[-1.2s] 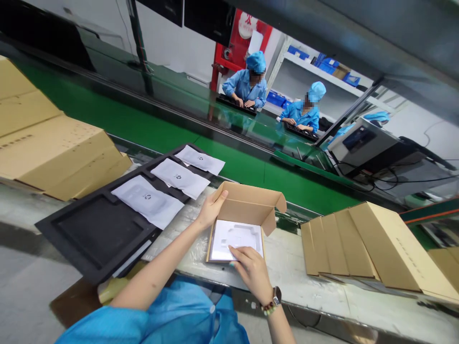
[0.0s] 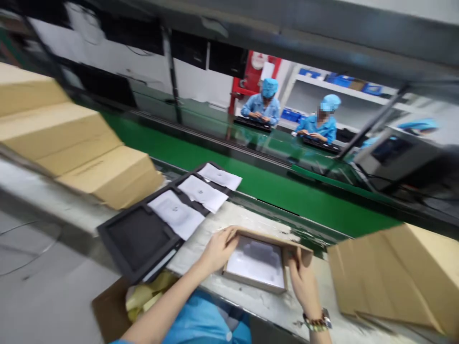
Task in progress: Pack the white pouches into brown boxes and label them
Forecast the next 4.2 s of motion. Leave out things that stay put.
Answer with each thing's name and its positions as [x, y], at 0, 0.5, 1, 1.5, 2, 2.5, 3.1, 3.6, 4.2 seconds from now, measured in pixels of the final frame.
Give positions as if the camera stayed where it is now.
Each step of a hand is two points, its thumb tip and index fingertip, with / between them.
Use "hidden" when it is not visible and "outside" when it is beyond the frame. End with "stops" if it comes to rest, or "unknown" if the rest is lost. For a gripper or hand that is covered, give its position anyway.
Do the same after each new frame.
brown cardboard box: [258, 258] [265, 249] [258, 260] stops
white pouch: [176, 213] [174, 218] [199, 241] [212, 284] [254, 310] [259, 292] [260, 292] [266, 294] [261, 284]
left hand: [235, 236]/[241, 230] [170, 230]/[190, 216] [176, 251]/[183, 234] [198, 282]/[207, 279] [246, 307]/[244, 306] [247, 291]/[240, 299] [256, 306]/[251, 263] [255, 289]/[248, 284] [248, 276]/[246, 277]
right hand: [290, 254]/[288, 247] [292, 246]/[297, 252] [202, 303]/[219, 268] [197, 298]/[195, 295] [256, 316]/[256, 296] [273, 303]/[270, 315] [270, 311]/[271, 293] [262, 307]/[266, 293] [271, 289]/[271, 301]

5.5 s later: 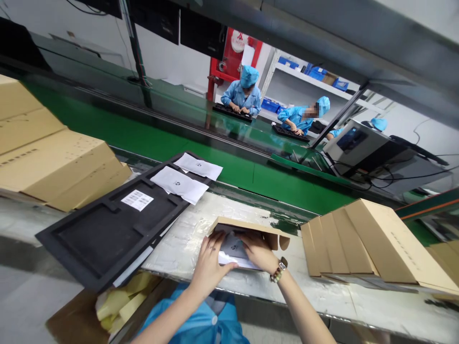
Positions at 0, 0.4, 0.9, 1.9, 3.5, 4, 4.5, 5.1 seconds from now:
brown cardboard box: [240, 241] [240, 241] [241, 241] [248, 228] [244, 235] stops
white barcode label: [137, 200] [137, 200] [137, 200] [137, 200] [137, 202] [207, 219] [230, 255] [232, 262]
left hand: [234, 261]/[227, 235] [234, 260]/[227, 235] [220, 230]/[213, 208] [222, 219]/[227, 209] [141, 200]/[141, 194] [210, 215]/[213, 213] [239, 262]/[230, 237] [242, 262]/[232, 245]
right hand: [246, 245]/[233, 235] [242, 236]/[232, 234] [280, 246]/[292, 232] [278, 231]/[270, 231] unknown

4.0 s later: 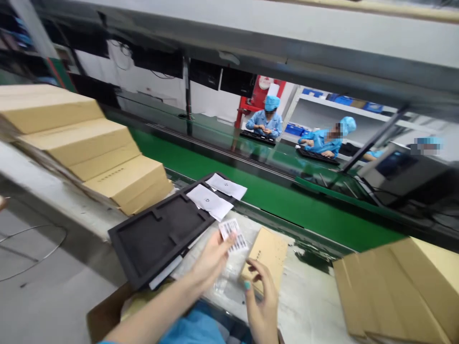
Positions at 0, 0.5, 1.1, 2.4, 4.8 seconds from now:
white barcode label: [233, 235] [259, 274] [262, 279] [257, 277] [296, 280]
left hand: [238, 231]/[240, 230] [263, 284]/[254, 256] [266, 283]/[255, 266] [261, 279]/[245, 267] [265, 288]/[260, 252]
right hand: [251, 283]/[252, 267] [268, 291]/[266, 296] [268, 296]/[264, 302] [269, 306]/[263, 311] [304, 284]/[293, 282]

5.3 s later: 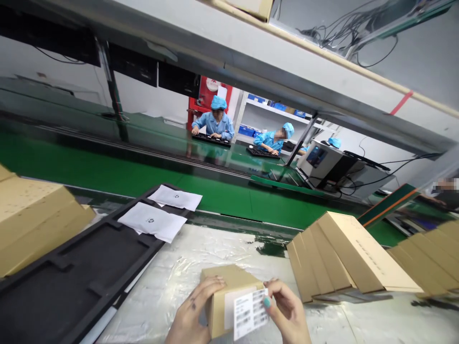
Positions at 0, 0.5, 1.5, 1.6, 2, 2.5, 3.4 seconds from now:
white barcode label: [250, 312] [238, 302] [237, 301] [237, 301] [237, 302] [237, 301] [237, 296]
left hand: [218, 315]/[221, 288] [221, 318]/[217, 285] [204, 318]/[219, 312] [203, 318]/[221, 314] [202, 316]/[223, 312] [203, 316]/[223, 312] [205, 312]/[223, 307]
right hand: [269, 297]/[268, 302] [253, 293]/[256, 302] [252, 292]/[254, 300] [253, 293]/[254, 299] [253, 293]/[254, 301] [252, 291]/[254, 300] [244, 304]/[258, 274]

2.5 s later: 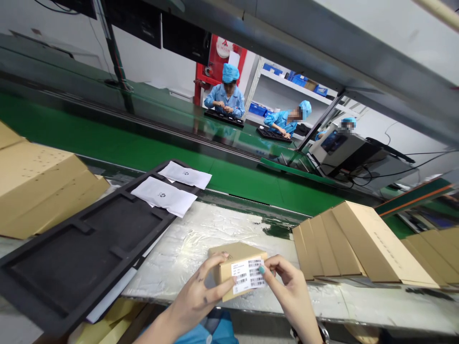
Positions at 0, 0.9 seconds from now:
right hand: [264, 268]/[264, 275] [256, 278]/[271, 254]

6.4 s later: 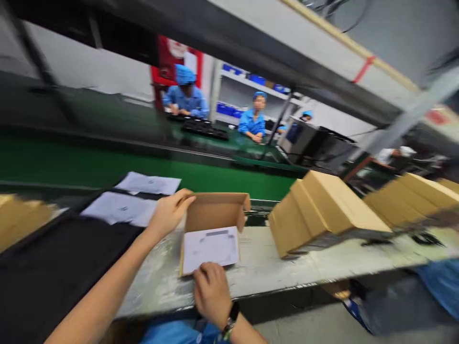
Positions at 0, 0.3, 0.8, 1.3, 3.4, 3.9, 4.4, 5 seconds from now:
brown cardboard box: [212, 234] [211, 225] [209, 229] [209, 230] hidden hidden [211, 244] [211, 244]
white plastic insert tray: [210, 249] [206, 244] [243, 227] [237, 227] hidden hidden [202, 254] [202, 254]
white pouch: [120, 209] [120, 209] [120, 209] [120, 209] hidden hidden [160, 281] [163, 299]
right hand: [197, 285]/[192, 270] [206, 262]/[204, 260] [250, 247]/[243, 248] [246, 247]/[241, 248] unknown

